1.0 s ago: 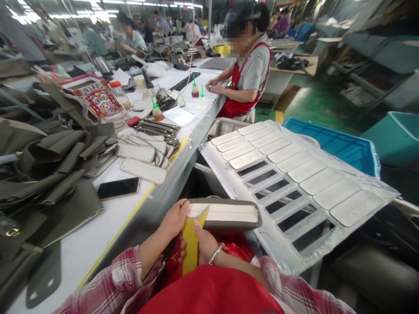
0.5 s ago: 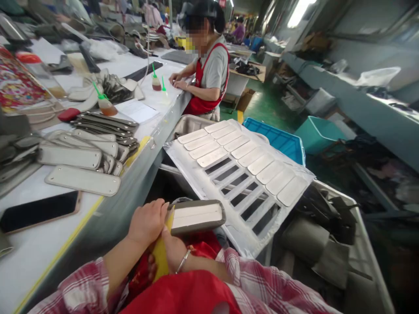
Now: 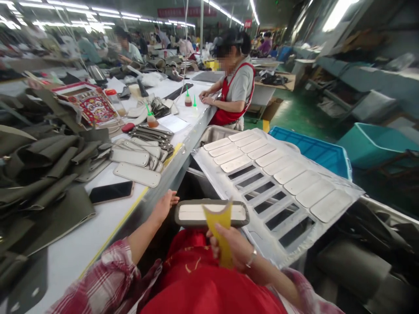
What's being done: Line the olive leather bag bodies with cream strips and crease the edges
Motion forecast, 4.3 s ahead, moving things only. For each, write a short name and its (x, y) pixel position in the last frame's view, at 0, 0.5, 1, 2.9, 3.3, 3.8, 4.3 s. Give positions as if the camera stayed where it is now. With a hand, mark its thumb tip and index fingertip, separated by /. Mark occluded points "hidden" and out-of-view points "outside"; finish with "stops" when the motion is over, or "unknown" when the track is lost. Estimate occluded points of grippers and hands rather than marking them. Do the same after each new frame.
olive leather bag body with cream strip: (211, 215) (222, 216) (226, 209) (219, 225) (219, 248) (215, 246) (215, 249)
yellow plastic creasing tool: (221, 231) (280, 197) (267, 196) (280, 288) (265, 294) (260, 294) (254, 298)
left hand: (174, 191)/(180, 194) (208, 208)/(206, 201) (207, 207)/(206, 200) (216, 234)/(215, 206) (218, 258)/(216, 226) (209, 255)/(210, 224) (192, 257)/(198, 226)
right hand: (228, 223)/(221, 231) (274, 189)/(267, 194) (260, 191)/(255, 196) (278, 262)/(275, 253) (256, 271)/(241, 261) (238, 265)/(239, 256) (261, 303)/(239, 260)

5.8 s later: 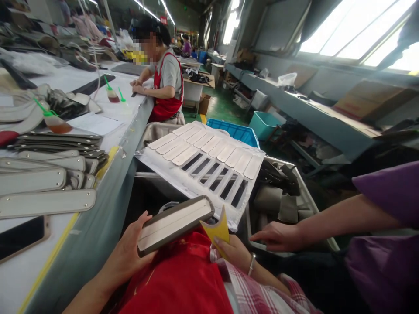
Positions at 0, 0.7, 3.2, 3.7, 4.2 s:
olive leather bag body with cream strip: (175, 225) (178, 223) (184, 223) (182, 205) (180, 204)
yellow plastic creasing tool: hidden (219, 231) (205, 187) (207, 181) (209, 180)
left hand: (154, 245)/(148, 214) (155, 246)/(156, 214) (177, 241)/(175, 212) (159, 225)/(148, 192) (140, 202)/(150, 198)

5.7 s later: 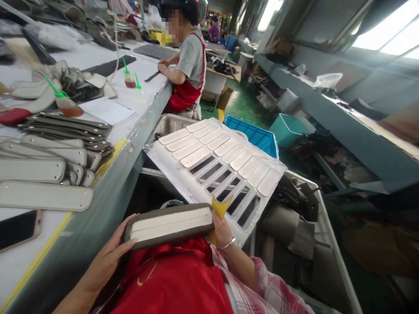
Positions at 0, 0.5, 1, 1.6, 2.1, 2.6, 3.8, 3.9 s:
olive leather bag body with cream strip: (170, 225) (177, 225) (178, 225) (177, 223) (174, 209) (171, 195) (162, 208) (161, 208)
yellow plastic creasing tool: (219, 212) (243, 237) (224, 250) (220, 246) (213, 235) (207, 225) (199, 196) (198, 197)
left hand: (132, 236)/(134, 216) (187, 238)/(189, 211) (164, 239)/(161, 208) (162, 239)/(161, 210) unknown
right hand: (215, 210)/(210, 206) (231, 237)/(229, 233) (223, 253)/(220, 249) (222, 255)/(222, 254) unknown

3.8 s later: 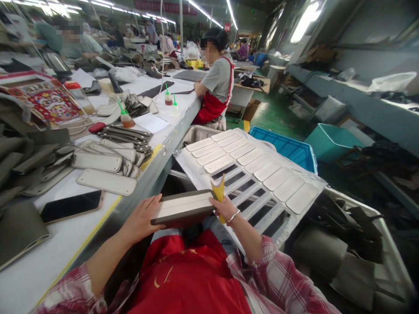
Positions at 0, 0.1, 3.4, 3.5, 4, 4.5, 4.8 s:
olive leather bag body with cream strip: (183, 207) (182, 207) (183, 215) (183, 215) (183, 215) (181, 213) (185, 213)
yellow plastic creasing tool: (219, 196) (219, 198) (237, 226) (238, 222) (245, 202) stops
studded olive base panel with cream backing: (106, 181) (106, 181) hidden hidden (172, 214) (182, 212) (186, 211)
right hand: (208, 196)/(210, 197) (208, 197)/(210, 197) (238, 206)/(233, 204) (225, 208)/(220, 203) (221, 205)/(219, 217) (220, 199)/(222, 207) (217, 197)/(220, 206)

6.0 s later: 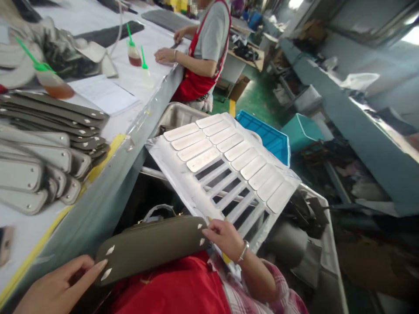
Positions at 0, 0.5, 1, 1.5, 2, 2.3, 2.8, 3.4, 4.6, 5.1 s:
olive leather bag body with cream strip: (154, 225) (140, 227) (136, 228) (137, 228) (137, 227) (137, 227) (165, 219) (171, 216) (168, 215) (161, 216)
studded olive base panel with cream backing: (154, 248) (153, 250) (156, 248) (158, 246) (156, 248) (155, 247) (164, 245) (154, 245) (153, 248) (148, 246)
right hand: (204, 230)/(209, 237) (206, 230)/(210, 237) (207, 229)/(210, 237) (209, 229)/(211, 237) (205, 228)/(210, 235) (203, 229)/(211, 235) (202, 227)/(206, 220) (194, 227)/(196, 220) (196, 226)/(201, 213) (145, 274)/(146, 229)

